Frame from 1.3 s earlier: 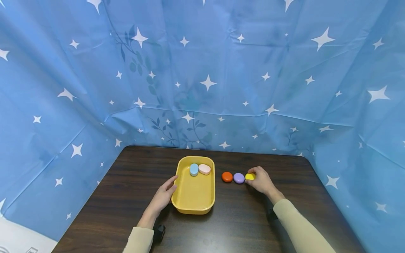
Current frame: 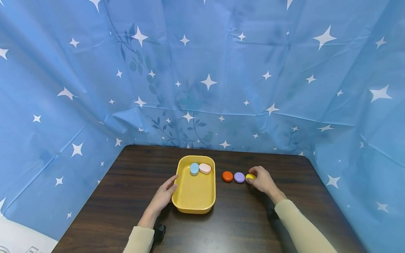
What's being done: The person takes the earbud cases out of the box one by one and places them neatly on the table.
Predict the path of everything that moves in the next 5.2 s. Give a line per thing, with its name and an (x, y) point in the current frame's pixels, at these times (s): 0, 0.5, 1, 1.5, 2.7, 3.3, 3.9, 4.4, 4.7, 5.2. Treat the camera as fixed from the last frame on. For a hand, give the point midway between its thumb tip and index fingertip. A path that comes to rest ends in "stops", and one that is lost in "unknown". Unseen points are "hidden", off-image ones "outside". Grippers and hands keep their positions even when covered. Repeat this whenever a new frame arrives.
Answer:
right hand: (252, 176) (249, 168) (245, 165) (238, 164) (224, 167) (217, 166) (211, 166) (207, 165) (205, 165) (201, 165)

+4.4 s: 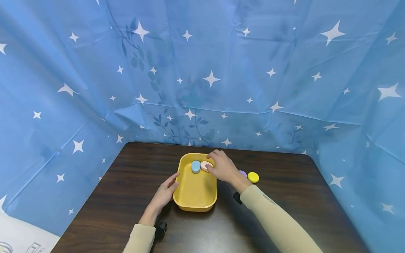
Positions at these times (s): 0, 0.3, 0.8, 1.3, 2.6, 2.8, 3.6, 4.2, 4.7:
light blue earbud case: (196, 167) (196, 167) (196, 167) (196, 167) (196, 167) (196, 167) (194, 171) (194, 173) (193, 176)
right hand: (209, 163) (207, 163) (203, 164) (201, 164) (196, 169) (195, 169) (193, 172) (193, 175) (192, 177)

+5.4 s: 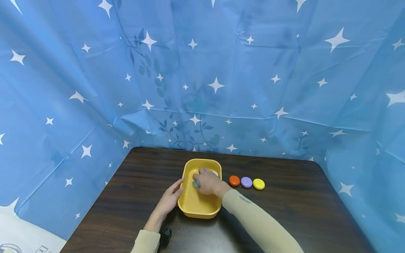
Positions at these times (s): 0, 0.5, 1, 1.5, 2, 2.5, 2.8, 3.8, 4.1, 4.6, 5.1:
light blue earbud case: (197, 183) (196, 184) (196, 184) (195, 180) (195, 178) (196, 176) (197, 175) (203, 174) (207, 175) (212, 176) (219, 176)
right hand: (198, 184) (197, 184) (197, 186) (196, 182) (196, 180) (197, 177) (198, 176) (204, 176) (207, 177) (213, 177) (219, 178)

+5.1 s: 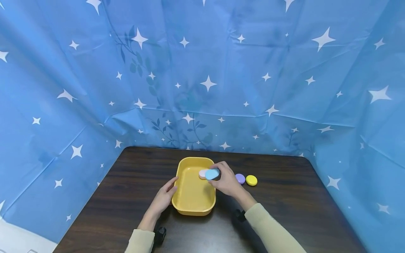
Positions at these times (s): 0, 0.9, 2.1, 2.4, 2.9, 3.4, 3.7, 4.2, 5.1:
light blue earbud case: (212, 174) (222, 175) (236, 179) (240, 180) (240, 181) (236, 184) (234, 185) (231, 186) (229, 188)
right hand: (212, 176) (222, 177) (237, 180) (240, 181) (242, 182) (238, 184) (235, 186) (231, 188) (230, 190)

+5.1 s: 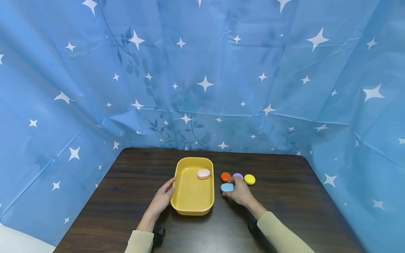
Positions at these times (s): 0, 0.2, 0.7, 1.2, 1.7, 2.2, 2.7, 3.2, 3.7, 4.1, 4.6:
right hand: (229, 189) (228, 189) (229, 188) (231, 184) (230, 182) (228, 180) (224, 180) (220, 178) (215, 176) (211, 177) (207, 174)

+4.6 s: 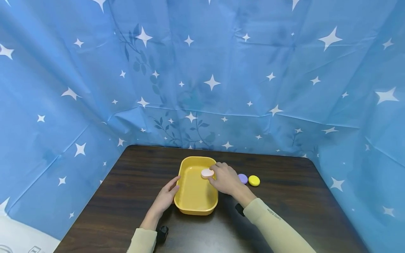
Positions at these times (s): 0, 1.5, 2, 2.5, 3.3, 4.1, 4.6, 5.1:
pale pink earbud case: (207, 173) (207, 173) hidden hidden (200, 174) (200, 175) (196, 180) (195, 181)
right hand: (212, 174) (203, 170) (201, 171) (201, 172) (201, 173) (202, 176) (198, 181) (196, 182)

